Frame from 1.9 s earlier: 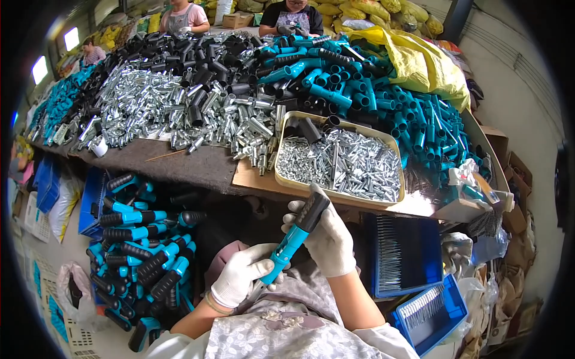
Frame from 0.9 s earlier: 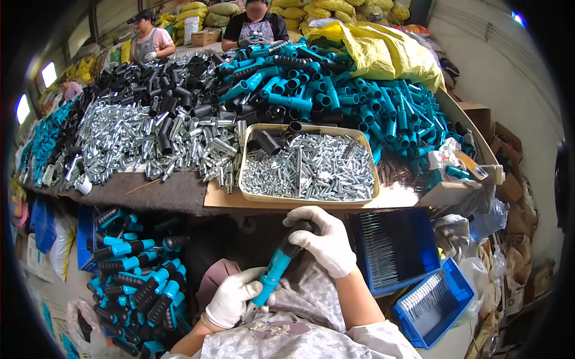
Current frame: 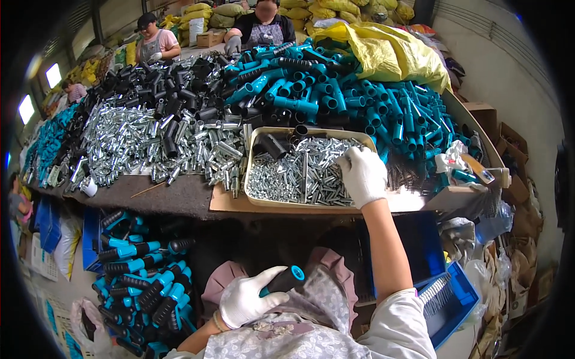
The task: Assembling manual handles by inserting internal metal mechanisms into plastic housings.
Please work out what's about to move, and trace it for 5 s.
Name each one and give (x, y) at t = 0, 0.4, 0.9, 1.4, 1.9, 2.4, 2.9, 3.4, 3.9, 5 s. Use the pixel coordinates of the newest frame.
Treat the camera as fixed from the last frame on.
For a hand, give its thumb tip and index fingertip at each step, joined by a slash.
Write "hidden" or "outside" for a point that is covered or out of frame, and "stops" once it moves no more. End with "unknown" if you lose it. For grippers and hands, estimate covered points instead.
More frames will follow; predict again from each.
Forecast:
teal and black barrel assembly: (283, 281) (256, 260) (253, 254) (261, 249) (268, 257) (262, 259) (251, 271) (259, 293) (260, 296) (234, 272)
dark coil spring: hidden (279, 240) (266, 233) (280, 233) (291, 239) (283, 240) (273, 253) hidden hidden hidden
teal pistol-grip housing: hidden hidden hidden hidden (288, 67) (307, 80) (312, 257) (297, 287) (296, 290) (266, 250)
left hand: (287, 297)/(283, 268) (261, 271)/(263, 252) (262, 269)/(254, 243) (266, 266)/(259, 236) (272, 275)/(267, 246) (267, 275)/(260, 247) (258, 291)/(248, 257) (257, 311)/(256, 281) (258, 312)/(264, 281) (244, 284)/(235, 273)
right hand: (339, 158)/(349, 158) (299, 233)/(290, 229) (269, 175)/(267, 171) (304, 73)/(302, 63) (291, 77)/(289, 59) (314, 83)/(314, 73) (320, 256)/(306, 239) (300, 293)/(283, 281) (298, 296)/(279, 284) (298, 270)/(287, 252)

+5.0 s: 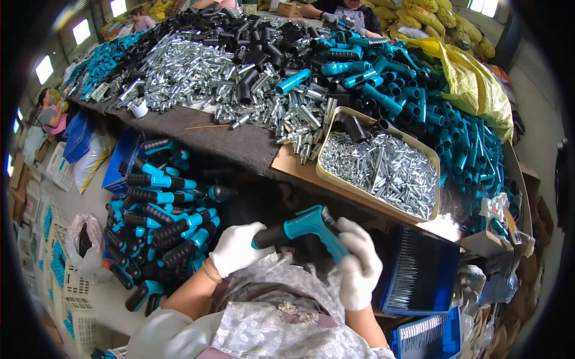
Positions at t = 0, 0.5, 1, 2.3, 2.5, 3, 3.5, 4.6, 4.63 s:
teal and black barrel assembly: (271, 237) (280, 277) (275, 248) (284, 239) (303, 221) (284, 235) (306, 238) (308, 256) (310, 257)
teal pistol-grip housing: (322, 226) (332, 280) (311, 236) (304, 279) (305, 273) (292, 283) (301, 288) (372, 273) (374, 273)
short silver nozzle fitting: hidden hidden hidden (239, 119) (242, 121) (249, 127) (255, 132) (271, 232) (273, 232)
left hand: (276, 252)/(271, 239) (274, 270)/(276, 256) (276, 263)/(275, 251) (289, 216)/(289, 210) (252, 117)/(246, 106) (266, 124)/(257, 125) (264, 137)/(260, 131) (264, 226)/(266, 221) (263, 228)/(266, 222)
right hand: (346, 257)/(341, 235) (351, 247)/(343, 232) (334, 269)/(327, 254) (311, 237)/(279, 237) (309, 231)/(290, 222) (285, 250)/(274, 238) (314, 244)/(292, 234) (304, 262)/(303, 236) (305, 261)/(303, 237)

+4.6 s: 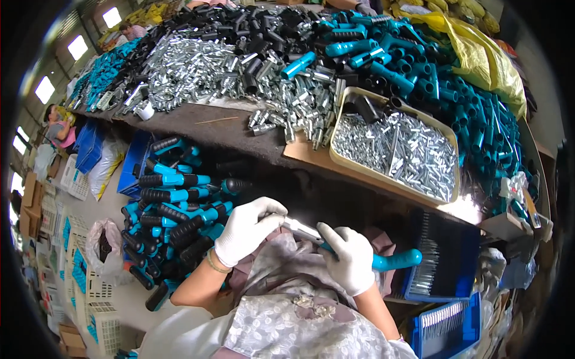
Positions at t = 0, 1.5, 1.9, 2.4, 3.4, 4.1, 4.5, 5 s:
teal and black barrel assembly: (329, 246) (345, 281) (335, 253) (336, 253) (326, 230) hidden hidden hidden
teal pistol-grip housing: (395, 261) hidden (388, 250) (393, 254) (303, 255) (313, 251) (323, 244) hidden
short silver nozzle fitting: (289, 223) (296, 279) (291, 239) (294, 238) hidden hidden hidden hidden
left hand: (280, 219)/(283, 212) (290, 282)/(303, 275) (292, 253)/(298, 238) (287, 251)/(294, 242) (304, 258)/(314, 231) (321, 252)/(317, 235) (329, 245)/(327, 227) (322, 244)/(318, 237)
right hand: (325, 251)/(322, 225) (327, 274)/(318, 277) (323, 259)/(320, 243) (322, 262)/(322, 244) (322, 223)/(319, 223) (303, 241)/(305, 243) (319, 232)/(313, 236) (316, 214)/(316, 212)

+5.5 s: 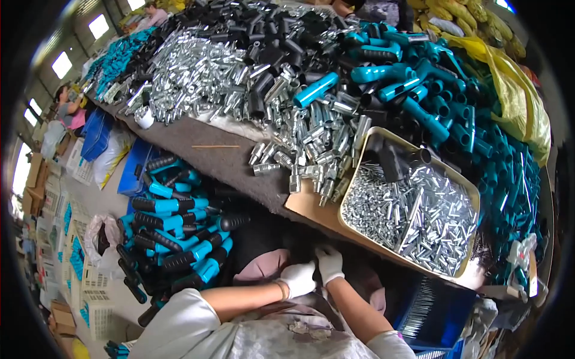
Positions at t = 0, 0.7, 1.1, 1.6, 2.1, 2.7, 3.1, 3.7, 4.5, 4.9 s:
left hand: (315, 282)/(312, 270) (327, 271)/(324, 267) (323, 269)/(324, 262) (319, 272)/(320, 266) (320, 272)/(317, 267) (320, 276)/(318, 271) (328, 278)/(326, 274) (322, 281)/(317, 278) (328, 277)/(325, 274) (214, 286)/(218, 246)
right hand: (317, 248)/(316, 244) (330, 243)/(329, 236) (330, 243)/(329, 237) (324, 247)/(324, 240) (325, 243)/(326, 239) (323, 244)/(324, 238) (326, 243)/(325, 238) (319, 248)/(322, 237) (327, 242)/(330, 239) (364, 257)/(356, 251)

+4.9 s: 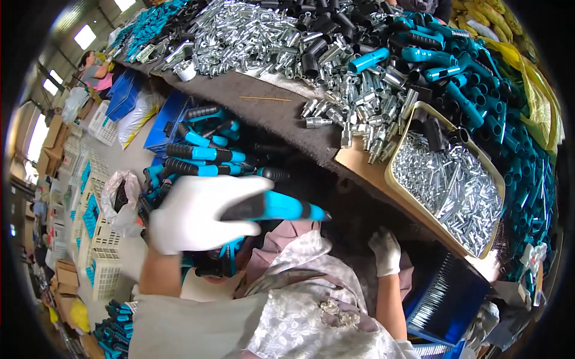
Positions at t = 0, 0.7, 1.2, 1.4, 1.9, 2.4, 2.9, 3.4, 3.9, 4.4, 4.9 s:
teal and black barrel assembly: (310, 212) (250, 177) (229, 165) (223, 161) stops
teal pistol-grip housing: (256, 206) (207, 161) (198, 145) (193, 144) (185, 146) stops
slotted silver metal sleeve: (409, 103) (409, 103) (409, 103) (409, 103) (409, 103) (409, 103) (410, 103) (414, 98) (381, 231) (347, 248) (374, 238)
silver plunger rod: hidden hidden hidden hidden hidden hidden hidden hidden hidden (408, 71) (395, 78)
left hand: (252, 230)/(266, 184) (254, 214)/(257, 198) (244, 172)/(246, 163) (206, 183)/(210, 164) (163, 160)/(164, 147) (307, 179)/(319, 161) (400, 85)/(400, 80) (406, 93)/(409, 77) (388, 56)/(390, 54) (396, 82)/(397, 80) (355, 68)/(362, 65)
right hand: (389, 234)/(381, 227) (371, 233)/(365, 230) (369, 234)/(364, 231) (365, 233)/(360, 231) (360, 232)/(356, 230) (357, 234)/(352, 230) (411, 97)/(416, 94) (415, 99)/(421, 97) (391, 238)/(406, 212) (362, 238)/(337, 229) (370, 247)/(370, 233)

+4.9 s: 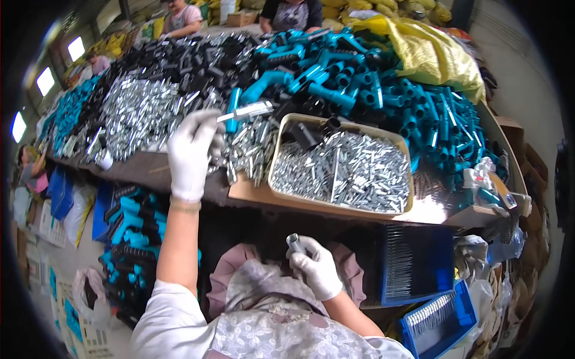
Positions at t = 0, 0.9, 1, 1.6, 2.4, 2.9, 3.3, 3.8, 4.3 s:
slotted silver metal sleeve: (296, 245) (274, 281) (265, 277) (249, 254) (245, 259) (276, 280) (276, 284) (282, 277) (284, 280)
silver plunger rod: (246, 111) (242, 278) (236, 272) (214, 247) (214, 242) hidden hidden hidden hidden
left hand: (212, 120)/(218, 114) (282, 295)/(280, 276) (270, 289)/(266, 273) (219, 248)/(219, 229) (225, 244)/(228, 226) (276, 293)/(284, 273) (279, 295)/(282, 282) (282, 287)/(285, 271) (282, 289)/(285, 275)
right hand: (292, 254)/(291, 242) (291, 272)/(288, 265) (325, 192)/(328, 189) (351, 201)/(356, 194) (311, 285)/(304, 271) (310, 281)/(304, 273) (392, 250)/(390, 248) (392, 265)/(390, 261) (400, 266)/(400, 262)

